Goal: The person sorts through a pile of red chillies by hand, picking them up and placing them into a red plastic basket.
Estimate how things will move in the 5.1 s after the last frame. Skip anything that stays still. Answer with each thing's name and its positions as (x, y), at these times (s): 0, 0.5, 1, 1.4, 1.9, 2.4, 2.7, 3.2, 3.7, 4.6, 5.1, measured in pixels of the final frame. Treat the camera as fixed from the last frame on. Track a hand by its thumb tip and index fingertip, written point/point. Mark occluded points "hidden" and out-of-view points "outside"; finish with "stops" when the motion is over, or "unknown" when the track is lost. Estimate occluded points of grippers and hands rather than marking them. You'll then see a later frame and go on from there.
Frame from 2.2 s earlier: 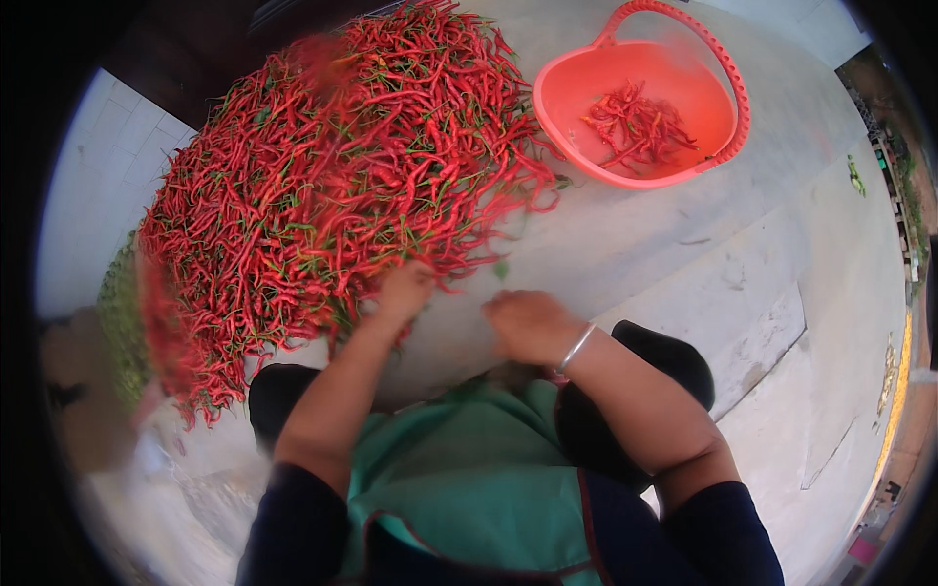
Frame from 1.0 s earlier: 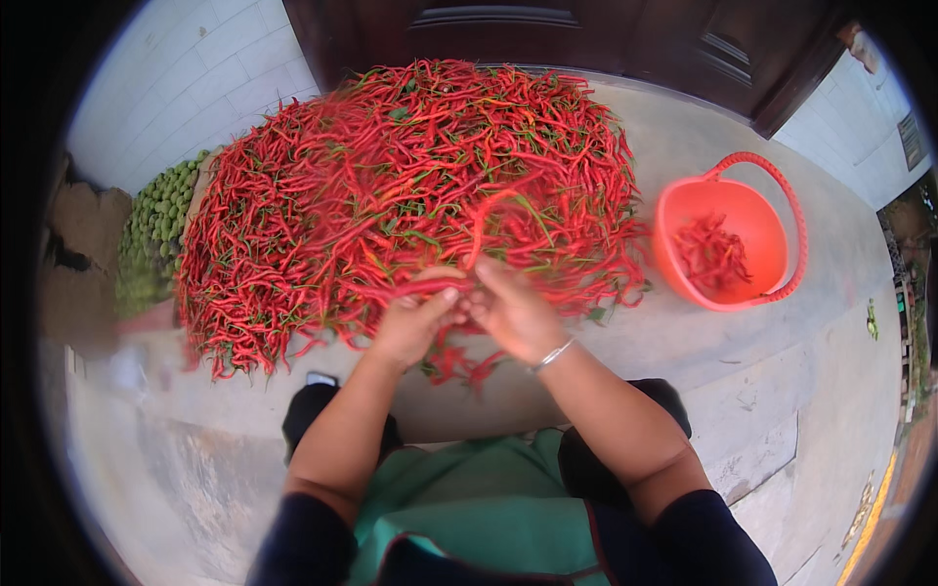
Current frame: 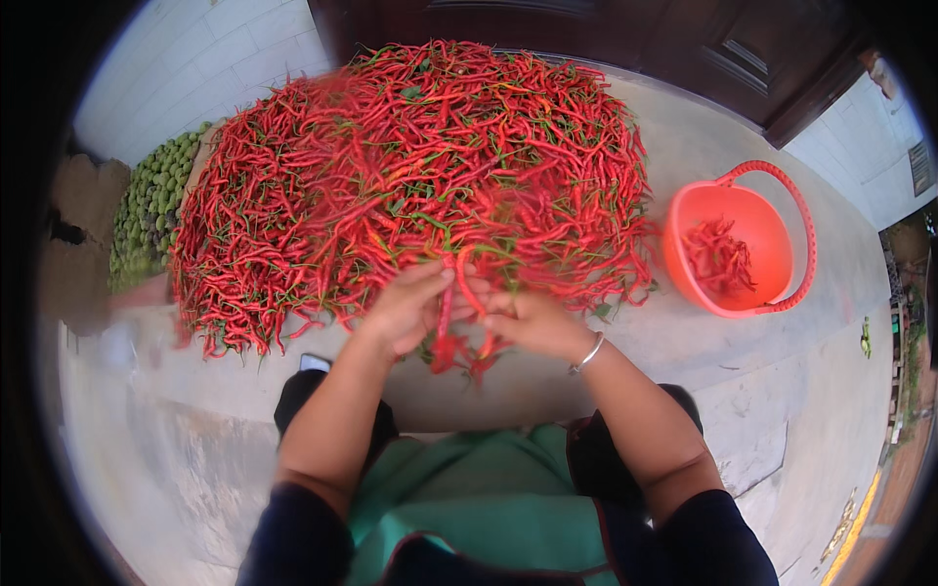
bunch of red chillies: (459, 300) (485, 306) (488, 310) (485, 330) (485, 341) (479, 345) (491, 358) (703, 256) hidden hidden hidden
green chilli stems: hidden hidden hidden hidden hidden (526, 276) (528, 298) (764, 291) (720, 249) (606, 337) hidden
few red chillies: hidden hidden hidden hidden hidden hidden hidden hidden (501, 340) (501, 385) (505, 392)
left hand: (449, 267)/(467, 268) (489, 306)/(490, 293) (493, 303)/(500, 295) (490, 308)/(498, 320) (492, 309)/(499, 325) (496, 318)/(493, 336) (523, 329)/(518, 345) (720, 223)/(705, 232) (500, 347)/(495, 335) (526, 362)/(524, 369) (506, 335)/(517, 338)
right hand: (484, 320)/(483, 321) (499, 276)/(486, 294) (505, 279)/(500, 290) (502, 281)/(489, 287) (505, 279)/(501, 289) (516, 281)/(512, 286) (514, 303)/(508, 309) (763, 274)/(753, 268) (717, 240)/(711, 230) (576, 351)/(579, 350) (519, 386)/(517, 370)

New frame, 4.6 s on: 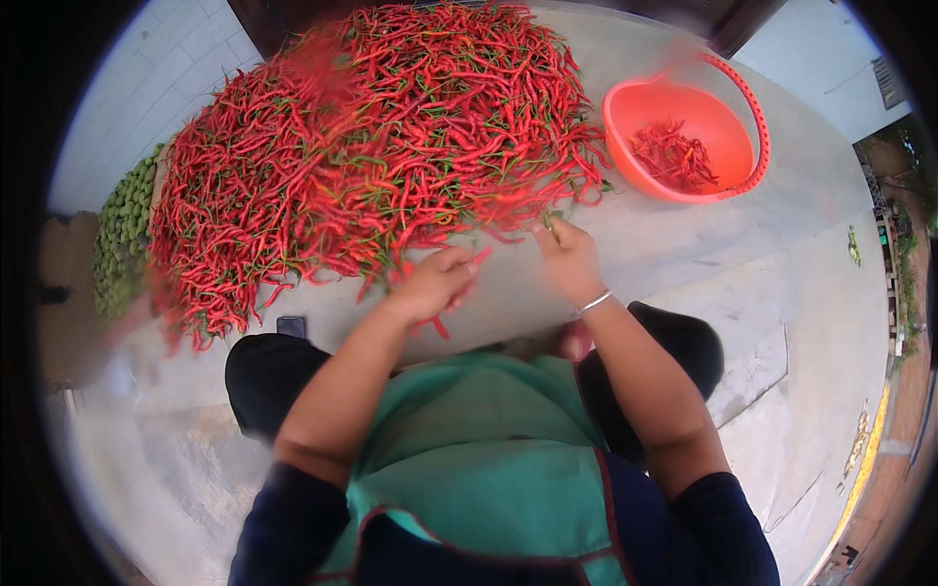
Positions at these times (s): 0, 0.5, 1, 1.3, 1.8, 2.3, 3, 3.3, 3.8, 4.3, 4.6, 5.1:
few red chillies: (454, 290) (459, 296) (473, 288) (487, 277) hidden hidden hidden hidden hidden hidden hidden hidden
bunch of red chillies: hidden hidden hidden hidden hidden hidden (570, 136) (548, 59) (511, 126) (521, 125) (506, 145) (464, 214)
left hand: (474, 262)/(475, 271) (452, 242)/(463, 243) (492, 268)/(490, 284) (505, 247)/(509, 265) (610, 93)/(611, 112) (527, 210)/(530, 196) (515, 194)/(522, 196) (507, 114)/(544, 142) (399, 147)/(424, 142) (453, 159)/(479, 172) (465, 174)/(460, 151) (432, 156)/(485, 166)
right hand: (523, 242)/(528, 244) (469, 284)/(463, 268) (506, 292)/(518, 282) (530, 274)/(542, 275) (545, 262)/(538, 250) (578, 173)/(601, 147) (558, 137)/(563, 158) (555, 48)/(540, 66) (556, 96)/(525, 96) (553, 99)/(535, 94) (516, 123)/(504, 125) (468, 224)/(446, 196)

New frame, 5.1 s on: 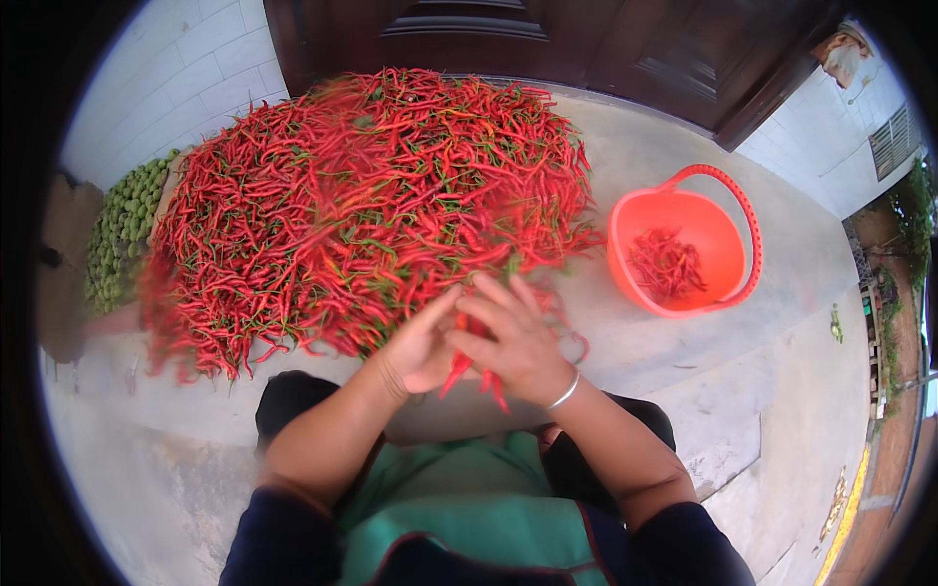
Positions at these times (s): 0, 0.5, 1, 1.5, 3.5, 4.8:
bunch of red chillies: (473, 344) (468, 311) (454, 300) (460, 330) (476, 349) hidden
left hand: (450, 282)/(497, 295) (479, 304)/(494, 302) (469, 293)/(479, 290) (487, 327)/(486, 330) (500, 341)/(499, 346) (523, 339)/(524, 336)
right hand: (476, 354)/(460, 330) (520, 313)/(517, 283) (512, 299)/(515, 293) (507, 304)/(508, 303) (508, 317)/(502, 312) (554, 378)/(549, 375)

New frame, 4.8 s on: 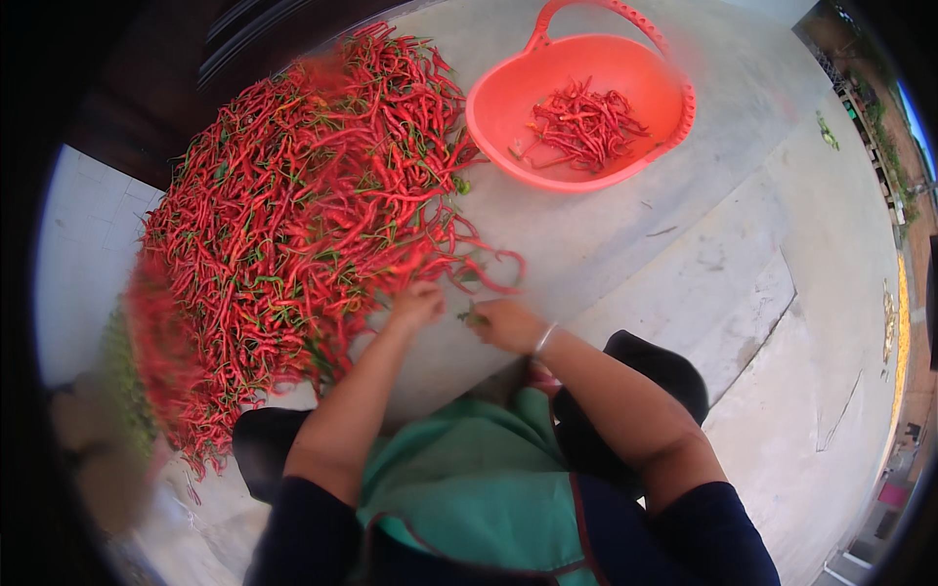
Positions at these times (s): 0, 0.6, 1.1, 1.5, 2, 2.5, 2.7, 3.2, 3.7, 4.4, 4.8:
long red chilli: (498, 271) (455, 295) (408, 329) (409, 358) hidden hidden hidden hidden hidden hidden hidden
bunch of red chillies: hidden hidden hidden hidden hidden (438, 268) (440, 265) (327, 286) (321, 321) (316, 288) (317, 295)
left hand: (442, 288)/(445, 283) (462, 293)/(461, 274) (421, 327)/(429, 322) (434, 306)/(440, 311) (458, 249)/(453, 242) (446, 272)/(448, 273) (444, 264)/(448, 259) (314, 273)/(331, 267) (314, 311)/(336, 297) (303, 270)/(316, 256) (310, 278)/(321, 265)
right hand: (482, 320)/(478, 318) (512, 277)/(515, 279) (418, 309)/(420, 314) (467, 309)/(468, 301) (473, 337)/(469, 326) (455, 272)/(458, 261) (456, 271)/(455, 259) (362, 259)/(359, 245) (332, 273)/(303, 247) (336, 245)/(323, 241) (340, 249)/(345, 252)

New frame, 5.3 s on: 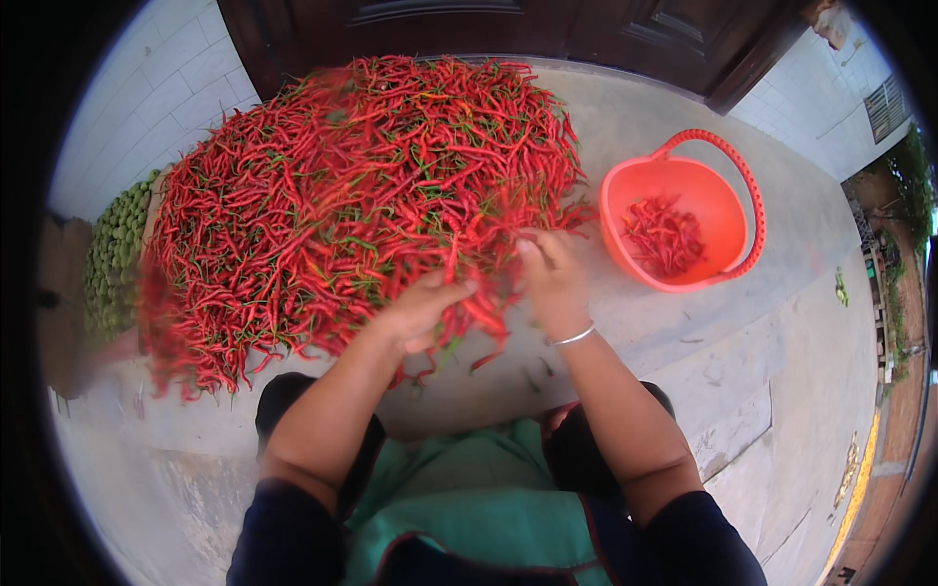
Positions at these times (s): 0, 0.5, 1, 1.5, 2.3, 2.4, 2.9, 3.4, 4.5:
bunch of red chillies: (467, 297) (456, 286) (472, 302) (468, 313) (472, 322) (473, 327) (462, 340) (468, 325) (547, 259)
left hand: (471, 281)/(481, 279) (453, 259)/(465, 255) (485, 293)/(499, 289) (488, 304)/(498, 303) (486, 307)/(491, 296) (490, 308)/(497, 304) (484, 328)/(499, 330) (488, 316)/(492, 293) (556, 219)/(561, 218)
right hand: (517, 248)/(513, 241) (543, 258)/(547, 246) (498, 285)/(493, 280) (515, 270)/(511, 264) (494, 291)/(490, 298) (495, 292)/(494, 296) (499, 290)/(489, 287) (508, 293)/(497, 295) (586, 339)/(588, 326)

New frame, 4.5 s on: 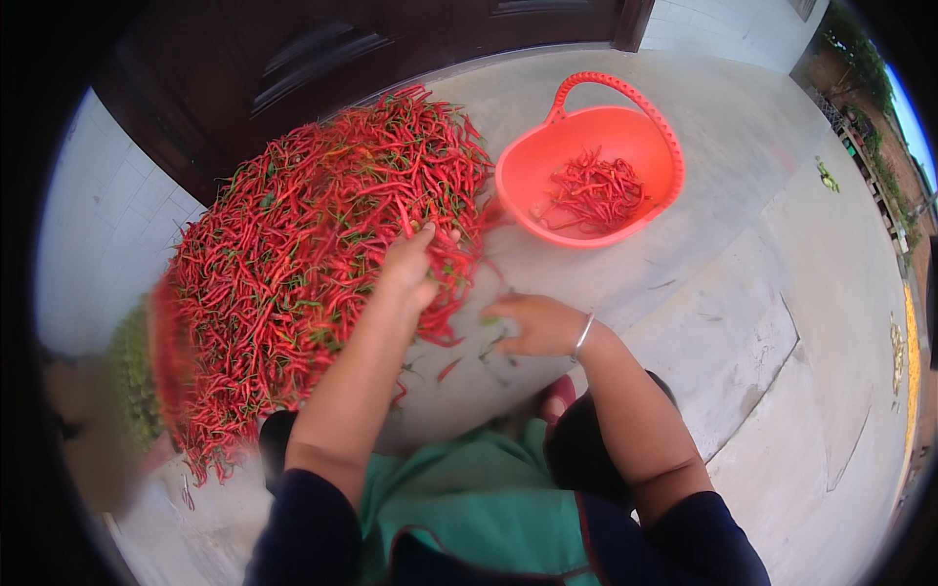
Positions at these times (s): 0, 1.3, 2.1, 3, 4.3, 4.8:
bunch of red chillies: (440, 264) (568, 173) hidden hidden hidden hidden
left hand: (433, 225)/(440, 222) (568, 150)/(576, 155) (453, 371)/(447, 362) (442, 312)/(443, 312) (471, 280)/(465, 266) (472, 263)/(463, 255)
right hand: (493, 325)/(496, 311) (590, 242)/(589, 247) (532, 322)/(535, 312) (467, 317)/(463, 309) (510, 292)/(509, 287) (493, 275)/(495, 274)

